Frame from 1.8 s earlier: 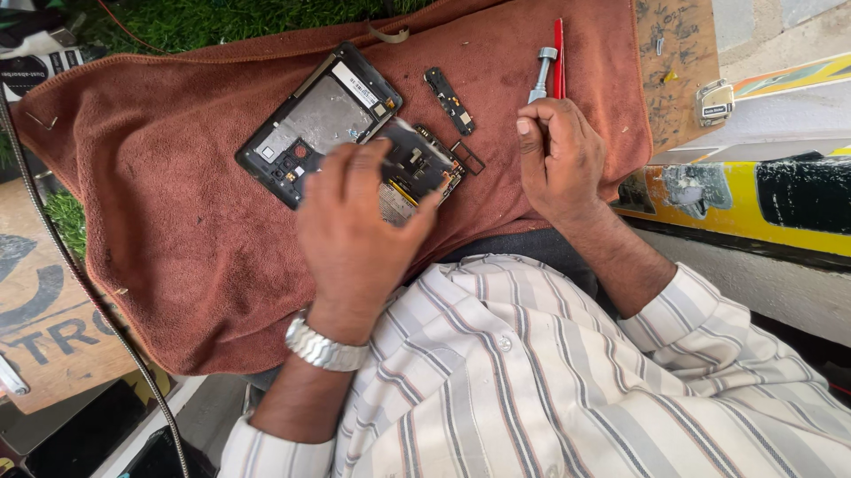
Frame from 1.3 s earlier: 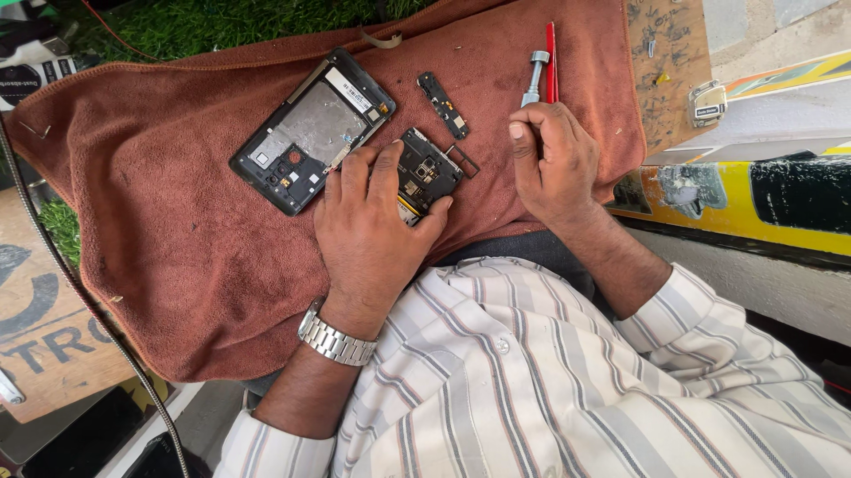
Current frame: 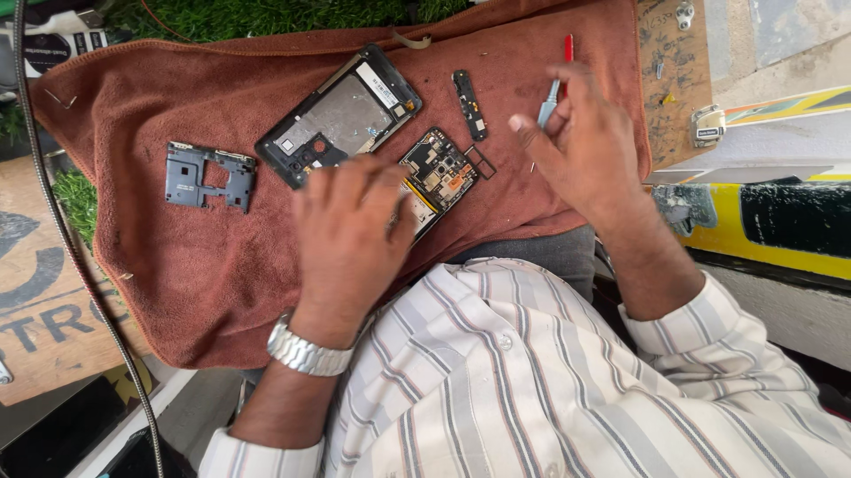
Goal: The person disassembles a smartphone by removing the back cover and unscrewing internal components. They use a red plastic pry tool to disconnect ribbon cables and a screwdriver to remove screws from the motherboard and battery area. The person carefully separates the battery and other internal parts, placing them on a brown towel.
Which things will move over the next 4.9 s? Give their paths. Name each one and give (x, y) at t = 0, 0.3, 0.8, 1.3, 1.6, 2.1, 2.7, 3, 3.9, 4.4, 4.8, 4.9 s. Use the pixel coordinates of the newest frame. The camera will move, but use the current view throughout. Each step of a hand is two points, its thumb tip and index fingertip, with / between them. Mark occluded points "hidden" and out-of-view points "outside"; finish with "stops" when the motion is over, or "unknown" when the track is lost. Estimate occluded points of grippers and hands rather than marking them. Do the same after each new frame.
opened smartphone body: (418, 197) (423, 195) (424, 193) (417, 193) (419, 193) (419, 193) (419, 192) (419, 193) (416, 190) (405, 181) stops
gray precision screwdriver: (547, 112) (547, 115) (496, 96) (482, 119) (484, 116) (489, 111) (490, 103) (491, 104) (478, 126) (469, 139) (504, 108) (513, 102)
left hand: (408, 198)/(397, 167) (464, 199)/(441, 143) (461, 208)/(441, 157) (460, 208)/(438, 153) (459, 209)/(437, 154) (459, 210)/(438, 154) (460, 212)/(439, 161) (459, 211)/(438, 160) (457, 208)/(435, 158) (453, 206)/(447, 180) (455, 206)/(448, 174) (455, 205)/(449, 172)
right hand: (516, 123)/(545, 75) (534, 134)/(569, 48) (484, 112)/(546, 35) (467, 136)/(530, 74) (469, 133)/(533, 73) (470, 128)/(539, 72) (467, 118)/(537, 60) (468, 117)/(537, 60) (438, 136)/(431, 110) (470, 146)/(443, 100) (512, 120)/(516, 86) (525, 112)/(534, 71)

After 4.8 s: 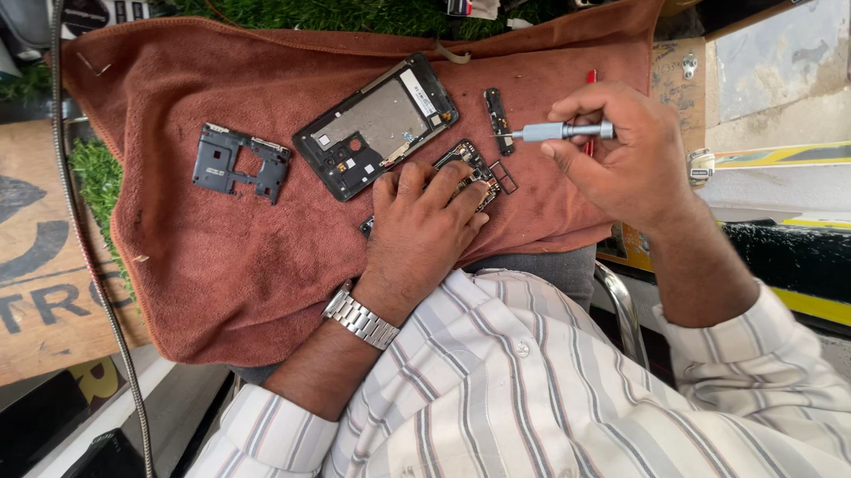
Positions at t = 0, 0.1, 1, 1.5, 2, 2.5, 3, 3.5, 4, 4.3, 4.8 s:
opened smartphone body: (439, 194) (440, 193) (452, 202) (452, 202) (447, 200) (449, 199) (447, 199) (455, 194) (472, 201) stops
gray precision screwdriver: (548, 131) (556, 128) (521, 142) (494, 161) (496, 146) (507, 133) (495, 144) (559, 128) (558, 152) stops
left hand: (485, 219)/(482, 188) (485, 219)/(484, 186) (486, 223)/(470, 174) (484, 224)/(469, 176) (484, 223)/(465, 172) (487, 221)/(469, 174) (489, 213)/(469, 173) (486, 222)/(474, 166) (509, 215)/(493, 141) (515, 213)/(499, 151) (513, 218)/(504, 154)
right hand: (551, 144)/(561, 113) (563, 138)/(580, 101) (505, 154)/(578, 95) (514, 166)/(501, 146) (499, 165)/(502, 126) (487, 144)/(515, 115) (494, 153)/(508, 126) (555, 133)/(584, 132) (530, 204)/(511, 181) (519, 203)/(504, 187) (517, 206)/(507, 194)

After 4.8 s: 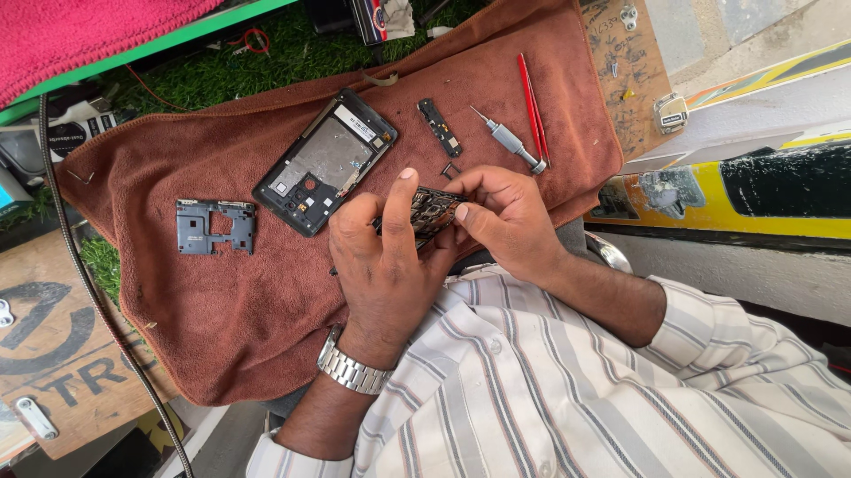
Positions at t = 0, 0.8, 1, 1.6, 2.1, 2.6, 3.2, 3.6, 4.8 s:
opened smartphone body: (414, 219) (396, 241) (397, 239) (406, 240) (394, 223) (402, 223) (384, 240) (396, 228) (399, 219)
narrow black speaker module: (440, 127) (440, 127) (440, 127) (440, 127) (440, 127) (440, 127) (440, 127) (443, 117) (443, 194)
left hand: (451, 222)/(409, 171) (420, 236)/(390, 217) (410, 233)/(381, 220) (417, 237)/(393, 219) (367, 213)/(342, 194) (381, 214)/(370, 201) (244, 224)/(189, 202) (427, 267)/(403, 197) (427, 249)/(418, 197)
right hand: (460, 207)/(449, 198) (444, 240)/(430, 219) (442, 248)/(425, 221) (437, 233)/(427, 194) (425, 257)/(401, 181) (430, 244)/(394, 186) (425, 245)/(376, 186) (440, 140)/(436, 82) (449, 193)/(430, 162)

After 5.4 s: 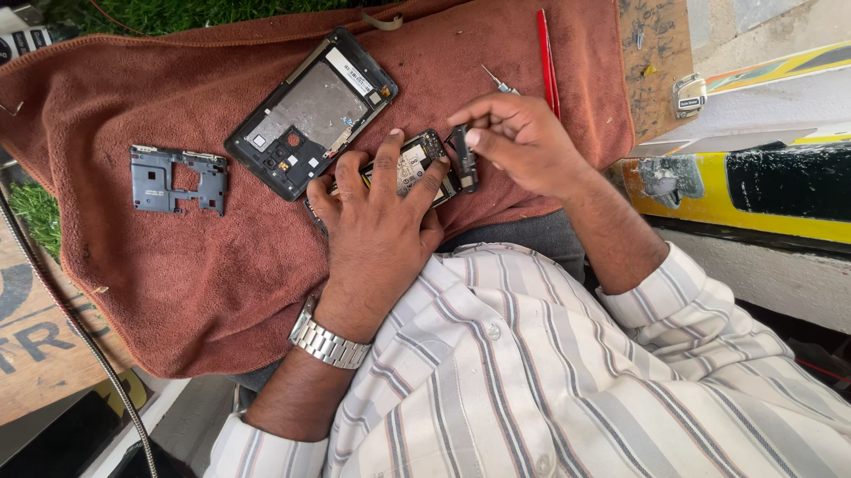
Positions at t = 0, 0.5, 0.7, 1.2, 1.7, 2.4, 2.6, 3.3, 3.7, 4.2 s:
opened smartphone body: (396, 183) (398, 182) (400, 183) (397, 180) (395, 180) (394, 181) (395, 184) (407, 147) stops
gray precision screwdriver: (508, 90) (508, 90) (508, 90) (508, 90) (508, 90) (508, 90) (510, 95) (517, 113) (537, 77) (562, 36)
narrow black speaker module: (464, 158) (445, 161) (444, 167) (442, 163) (439, 163) (446, 152) (471, 103) (465, 46) stops
left hand: (428, 220)/(440, 170) (423, 218)/(429, 173) (426, 218)/(428, 175) (423, 220)/(427, 177) (424, 221)/(427, 177) (422, 220)/(427, 177) (423, 221)/(427, 176) (321, 142)/(313, 134) (323, 92)/(313, 90) (370, 89)/(366, 80)
right hand: (472, 138)/(455, 123) (462, 186)/(438, 119) (462, 211)/(427, 126) (457, 203)/(427, 121) (457, 208)/(421, 122) (458, 199)/(432, 109) (465, 157)/(472, 55) (535, 142)/(534, 103) (533, 76)/(551, 51) (511, 69)/outside

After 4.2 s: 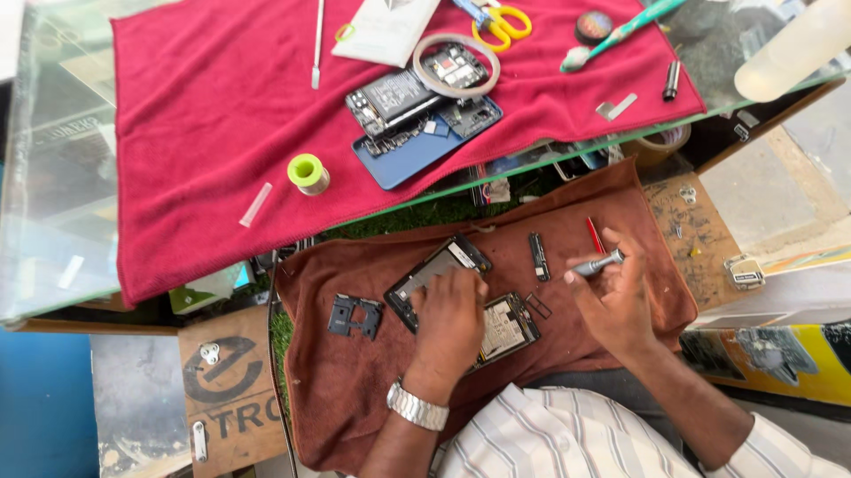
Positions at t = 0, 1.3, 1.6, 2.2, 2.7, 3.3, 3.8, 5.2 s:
opened smartphone body: (489, 333) (489, 333) (489, 333) (489, 333) (489, 333) (489, 333) (474, 319) (451, 331)
gray precision screwdriver: (594, 266) (574, 260) (574, 261) (556, 266) (559, 266) (554, 261) (555, 274) (513, 293)
left hand: (480, 290)/(478, 285) (523, 290)/(518, 287) (524, 287)/(520, 286) (514, 288)/(512, 284) (518, 294)/(519, 289) (519, 279)/(518, 271) (526, 350)/(519, 308) (521, 349)/(511, 312)
right hand: (570, 277)/(605, 233) (559, 268)/(594, 227) (560, 269)/(593, 228) (555, 280)/(584, 230) (543, 286)/(564, 234) (543, 276)/(587, 222) (545, 283)/(601, 246) (522, 285)/(512, 265)

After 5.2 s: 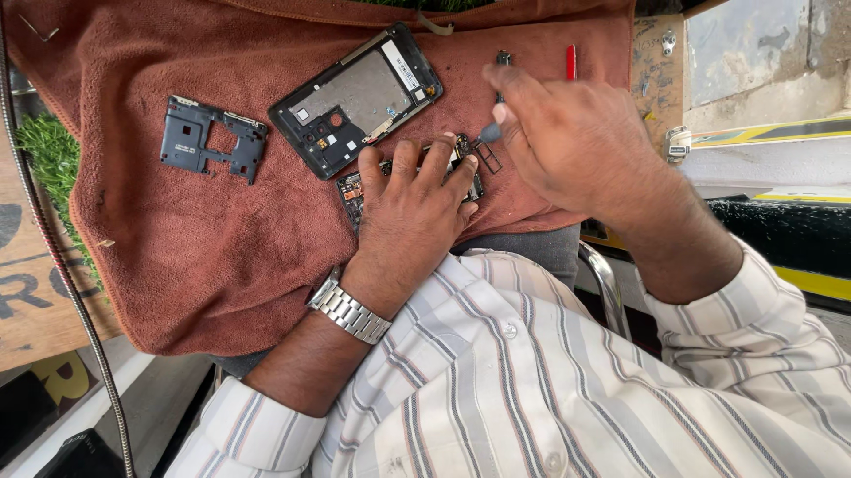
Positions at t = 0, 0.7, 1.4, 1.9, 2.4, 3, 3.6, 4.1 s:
opened smartphone body: (410, 183) (420, 178) (438, 179) (459, 172) (482, 163) (461, 160) (463, 172) (465, 173)
gray precision screwdriver: (492, 133) (492, 131) (509, 124) (583, 76) (575, 88) (565, 101) stops
narrow black speaker module: (503, 62) (503, 62) (503, 62) (503, 62) (500, 78) (489, 163) (474, 168) (470, 169)
left hand: (472, 211)/(469, 161) (475, 207)/(471, 165) (477, 211)/(467, 154) (476, 204)/(473, 171) (484, 211)/(467, 119) (480, 214)/(463, 130) stops
right hand: (505, 123)/(494, 88) (502, 132)/(487, 86) (489, 128)/(496, 119) (573, 83)/(583, 78) (502, 94)/(533, 33) (501, 162)/(483, 133) (486, 165)/(470, 135) (473, 167)/(466, 128)

